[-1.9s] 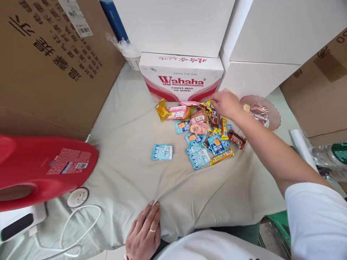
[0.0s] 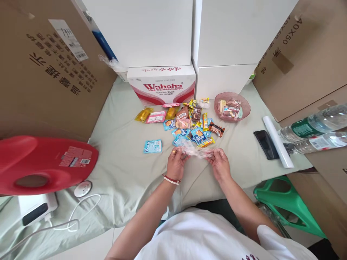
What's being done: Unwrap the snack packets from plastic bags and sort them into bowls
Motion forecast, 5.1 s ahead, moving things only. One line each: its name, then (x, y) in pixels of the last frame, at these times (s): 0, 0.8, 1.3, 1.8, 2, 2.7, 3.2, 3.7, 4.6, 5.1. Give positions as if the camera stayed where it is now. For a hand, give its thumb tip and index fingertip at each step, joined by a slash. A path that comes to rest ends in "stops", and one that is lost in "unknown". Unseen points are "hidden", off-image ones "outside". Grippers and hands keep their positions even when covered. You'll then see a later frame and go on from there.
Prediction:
clear plastic wrap: (195, 150) (191, 164) (190, 170) (180, 175) (178, 171) (185, 174) (188, 182) (194, 182) (195, 177) (195, 177)
left hand: (182, 148)/(182, 150) (183, 153)/(188, 160) (177, 163)/(178, 164) (172, 173)/(174, 169) (166, 166)/(173, 164) (160, 175)/(161, 179) (177, 174)/(173, 159) (178, 177)/(170, 158) (175, 183)/(169, 160) (174, 184)/(168, 160)
right hand: (213, 149)/(213, 152) (191, 163)/(191, 161) (212, 159)/(211, 162) (184, 173)/(183, 160) (181, 169)/(184, 164) (198, 150)/(201, 146) (193, 158)/(200, 137) (216, 168)/(215, 161) (186, 112)/(185, 113) (156, 110)/(158, 105)

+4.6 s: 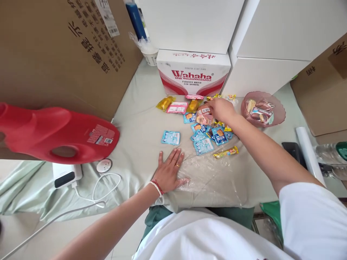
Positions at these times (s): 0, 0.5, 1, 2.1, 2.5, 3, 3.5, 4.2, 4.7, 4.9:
pink snack packets: (177, 108) (176, 105) (178, 91) (248, 149) (256, 164) (200, 171) (199, 172) (199, 178) (199, 174) (201, 174)
left hand: (188, 180)/(184, 154) (187, 180)/(183, 154) (187, 179)/(184, 155) (188, 187)/(188, 157) (186, 191)/(190, 157) (184, 188)/(189, 157) (179, 198)/(182, 170) (186, 182)/(187, 166) (186, 182)/(186, 165) (189, 186)/(186, 165)
right hand: (211, 108)/(209, 109) (179, 100)/(181, 95) (183, 96)/(187, 95) (251, 155)/(248, 145) (255, 174)/(258, 157) (204, 183)/(203, 166) (201, 183)/(200, 159) (206, 182)/(200, 165) (203, 181)/(201, 163) (208, 181)/(203, 164)

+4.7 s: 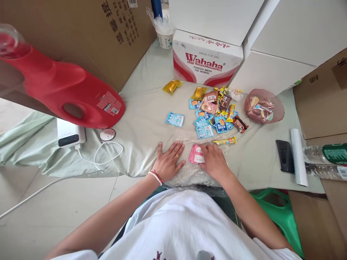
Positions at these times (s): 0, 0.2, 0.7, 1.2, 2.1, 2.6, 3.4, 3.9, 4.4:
clear plastic wrap: (192, 170) (192, 170) (192, 170) (195, 162) (199, 157) (193, 154) (200, 152) (199, 154) (191, 152)
left hand: (184, 161)/(186, 145) (187, 164)/(186, 145) (184, 160)/(186, 145) (165, 168)/(180, 165) (178, 147)/(170, 136) (180, 142)/(177, 144) (196, 166)/(202, 154) (196, 164)/(202, 156) (174, 163)/(181, 155)
right hand: (200, 162)/(200, 146) (204, 162)/(202, 148) (200, 165)/(195, 149) (213, 192)/(208, 182) (201, 142)/(203, 130) (201, 152)/(195, 151) (205, 170)/(199, 166) (209, 157)/(209, 160) (196, 162)/(194, 152)

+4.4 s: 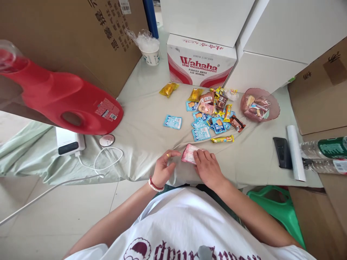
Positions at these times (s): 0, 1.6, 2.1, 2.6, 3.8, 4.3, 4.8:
clear plastic wrap: (190, 154) (252, 98) stops
pink snack packets: (190, 154) (252, 98) stops
white paper bowl: (151, 56) (151, 56) (152, 53) (173, 74) (207, 153) (208, 154) (202, 157)
wad of clear plastic bags: (147, 43) (147, 43) (148, 45) (165, 65) hidden (226, 145) (229, 93)
left hand: (174, 165)/(181, 157) (158, 72)/(156, 66) (157, 55)/(155, 57) (173, 88)/(173, 83) (193, 160)/(202, 154) (193, 158)/(202, 155) (189, 157)/(194, 162)
right hand: (196, 163)/(193, 153) (262, 107)/(265, 100) unknown

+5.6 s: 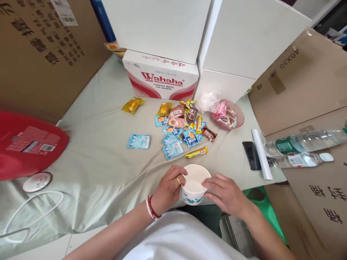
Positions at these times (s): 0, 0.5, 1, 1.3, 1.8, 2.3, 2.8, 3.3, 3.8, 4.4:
white paper bowl: (195, 184) (262, 125) hidden hidden hidden hidden hidden hidden hidden hidden
blue bowl of snacks: (117, 50) (117, 50) (117, 50) (117, 50) (112, 61) (115, 74) (132, 105) (144, 109) stops
left hand: (179, 179)/(186, 185) (140, 192)/(147, 183) unknown
right hand: (209, 194)/(202, 187) (270, 125)/(268, 126) (251, 112)/(248, 112) (228, 168)/(224, 163) (225, 177)/(225, 170) (226, 178)/(225, 171) (227, 177)/(225, 172) (234, 141)/(233, 141) unknown

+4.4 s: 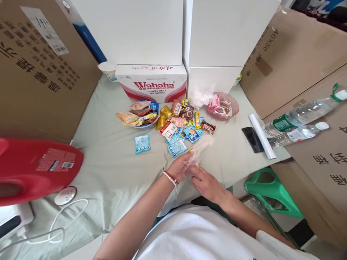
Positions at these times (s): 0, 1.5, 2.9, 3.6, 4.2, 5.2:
clear plastic sheet: (196, 154) (176, 167) (185, 169) (175, 167) (183, 177) (182, 178)
left hand: (194, 152)/(194, 157) (149, 167)/(148, 170) (154, 168)/(156, 168) (166, 180)/(164, 167) (166, 195)/(163, 167) (168, 174)/(162, 159)
right hand: (195, 181)/(189, 185) (195, 162)/(195, 162) (208, 166)/(208, 165) (186, 170)/(183, 164) (207, 192)/(202, 193) (209, 173)/(204, 173)

